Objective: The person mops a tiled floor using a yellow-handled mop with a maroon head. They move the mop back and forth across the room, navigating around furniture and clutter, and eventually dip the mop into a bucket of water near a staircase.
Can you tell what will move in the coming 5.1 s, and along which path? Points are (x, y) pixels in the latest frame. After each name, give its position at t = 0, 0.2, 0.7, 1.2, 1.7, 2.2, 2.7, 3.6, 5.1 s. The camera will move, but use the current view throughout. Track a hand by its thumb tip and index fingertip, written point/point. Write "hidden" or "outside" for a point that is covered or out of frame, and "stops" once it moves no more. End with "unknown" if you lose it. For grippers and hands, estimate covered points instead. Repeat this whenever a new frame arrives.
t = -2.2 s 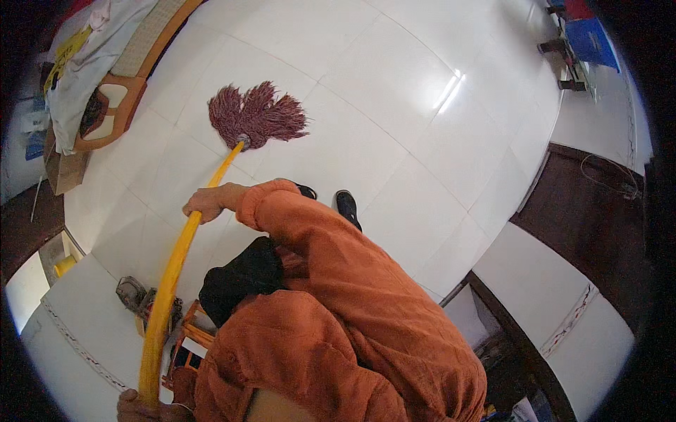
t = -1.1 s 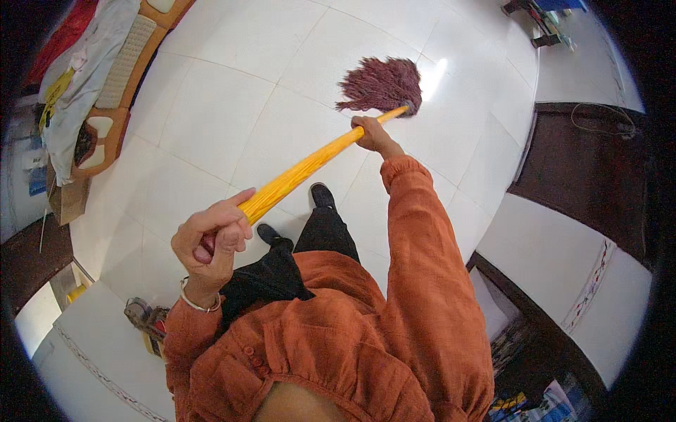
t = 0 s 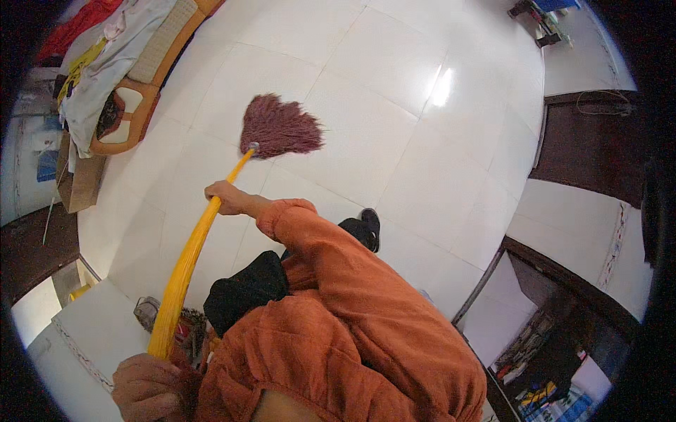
yellow-handled mop with maroon head: (209, 214) (223, 223) (342, 195) (440, 181) (388, 247) (249, 305) (256, 317) (332, 345) (172, 190)
left hand: (174, 397)/(167, 389) (196, 397)/(190, 389) outside/(329, 397) (456, 319)/(442, 303) outside/(331, 406) outside outside outside (103, 291)/(104, 295)
right hand: (210, 206)/(212, 200) (220, 219)/(219, 213) (307, 187)/(305, 180) (404, 163)/(404, 158) (361, 214)/(364, 210) (243, 265)/(243, 262) (243, 283)/(240, 279) (337, 293)/(337, 291) (231, 148)/(232, 147)

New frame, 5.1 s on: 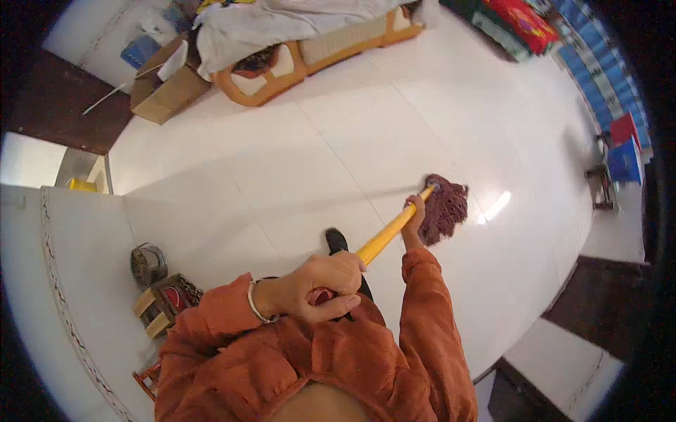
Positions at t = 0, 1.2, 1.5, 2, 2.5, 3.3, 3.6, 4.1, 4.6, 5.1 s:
yellow-handled mop with maroon head: (402, 218) (163, 212) (155, 228) (193, 274) (225, 295) (148, 245) (120, 220) (105, 185) (107, 162) (103, 159)
left hand: (351, 301)/(340, 304) (80, 276)/(88, 289) (100, 312)/(100, 309) (114, 362)/(122, 362) (103, 317)/(115, 326) (65, 258)/(69, 260) (48, 254)/(51, 255) (48, 221)/(48, 225) (60, 198)/(61, 203) (61, 190)/(62, 195)
right hand: (412, 201)/(412, 201) (205, 209)/(202, 205) (189, 226)/(187, 222) (232, 254)/(229, 250) (271, 276)/(271, 271) (207, 247)/(204, 243) (168, 223)/(166, 220) (142, 190)/(137, 187) (140, 164)/(136, 160) (137, 154)/(135, 152)

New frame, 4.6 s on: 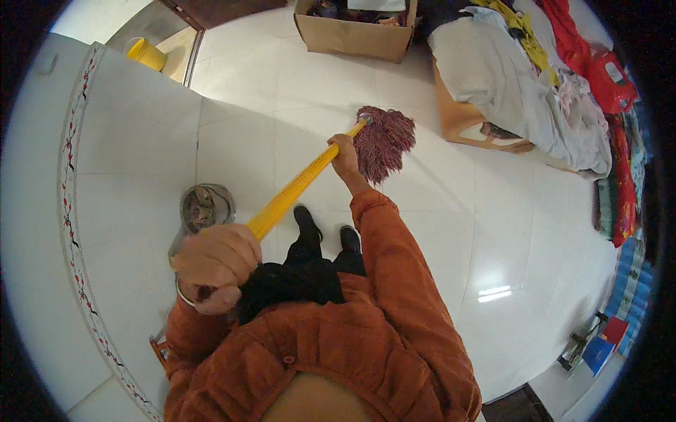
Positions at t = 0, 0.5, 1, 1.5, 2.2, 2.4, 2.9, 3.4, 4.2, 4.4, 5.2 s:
yellow-handled mop with maroon head: (327, 156) (290, 114) (306, 64) (332, 37) (270, 35) (240, 40) (215, 28) (202, 14) (178, 10) (176, 10) (154, 24)
left hand: (243, 294)/(231, 289) (172, 164)/(167, 172) (201, 73)/(196, 80) (246, 23)/(242, 32) (161, 35)/(157, 42) (123, 44)/(121, 57) (145, 16)/(138, 24) (157, 7)/(149, 11) outside outside outside/(121, 2)
right hand: (331, 148)/(330, 141) (320, 119)/(320, 115) (338, 84)/(338, 82) (363, 65)/(363, 63) (299, 70)/(298, 66) (266, 75)/(266, 70) (232, 62)/(232, 60) (222, 42)/(221, 39) (196, 33)/(196, 33) (191, 37)/(192, 37) (178, 46)/(180, 50)

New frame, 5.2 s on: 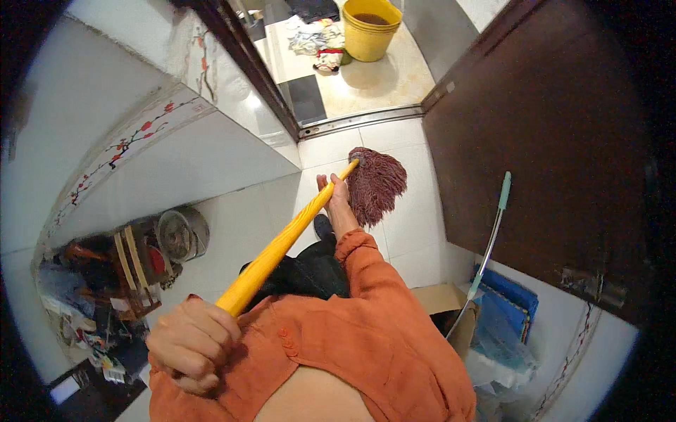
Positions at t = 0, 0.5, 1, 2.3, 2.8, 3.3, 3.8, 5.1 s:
yellow-handled mop with maroon head: (323, 196) (262, 133) (298, 59) (325, 52) (336, 57) (313, 96) (328, 71) (308, 180)
left hand: (230, 380)/(206, 371) outside outside outside outside outside outside unknown
right hand: (333, 175)/(329, 178) (275, 115)/(279, 121) (286, 49)/(298, 56) (297, 32)/(316, 39) (307, 47)/(324, 54) (295, 61)/(314, 67) (300, 52)/(321, 59) (297, 147)/(308, 145)

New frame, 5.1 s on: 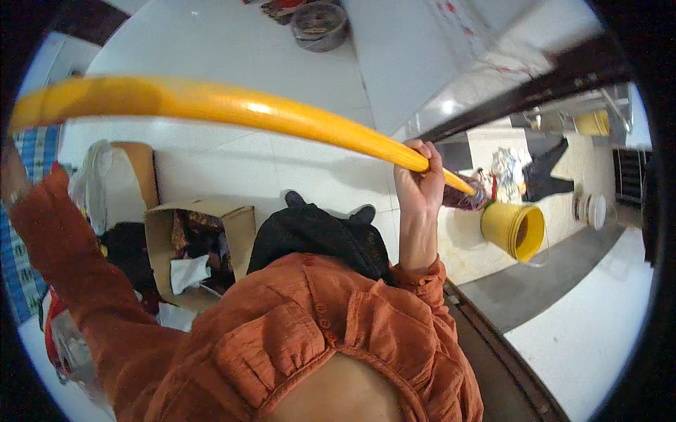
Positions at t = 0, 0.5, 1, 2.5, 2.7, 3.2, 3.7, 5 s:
yellow-handled mop with maroon head: (396, 153) (215, 118) (154, 108) (114, 57) (115, 53) (116, 42) (95, 65) (68, 103)
right hand: (428, 146)/(430, 157) (224, 107)/(215, 104) (154, 92)/(152, 97) (139, 67)/(138, 65) (139, 63)/(137, 61) (133, 49)/(135, 50) (114, 83)/(111, 82) (88, 119)/(85, 118)

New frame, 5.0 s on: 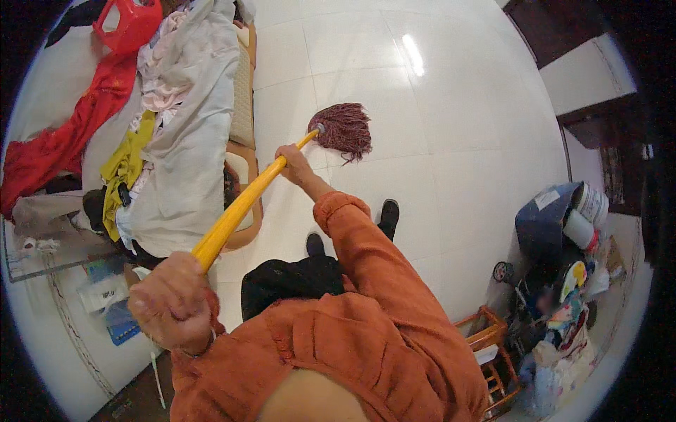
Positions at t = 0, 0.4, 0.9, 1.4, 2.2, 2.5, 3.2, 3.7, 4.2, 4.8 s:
yellow-handled mop with maroon head: (275, 169) (348, 152) (474, 123) (483, 127) (317, 66) (326, 54) (431, 7) (478, 28) (463, 14) (353, 11)
left hand: (149, 288)/(173, 299) (143, 277)/(217, 299) (478, 86)/(468, 112) (480, 26)/(462, 43) outside/(204, 32) outside outside outside outside outside
right hand: (274, 167)/(279, 158) (318, 171)/(321, 165) (437, 133)/(442, 135) (455, 149)/(460, 156) (297, 116)/(298, 110) (308, 108)/(302, 105) (401, 46)/(402, 44) (459, 65)/(463, 63) (440, 57)/(439, 53) (330, 58)/(326, 52)

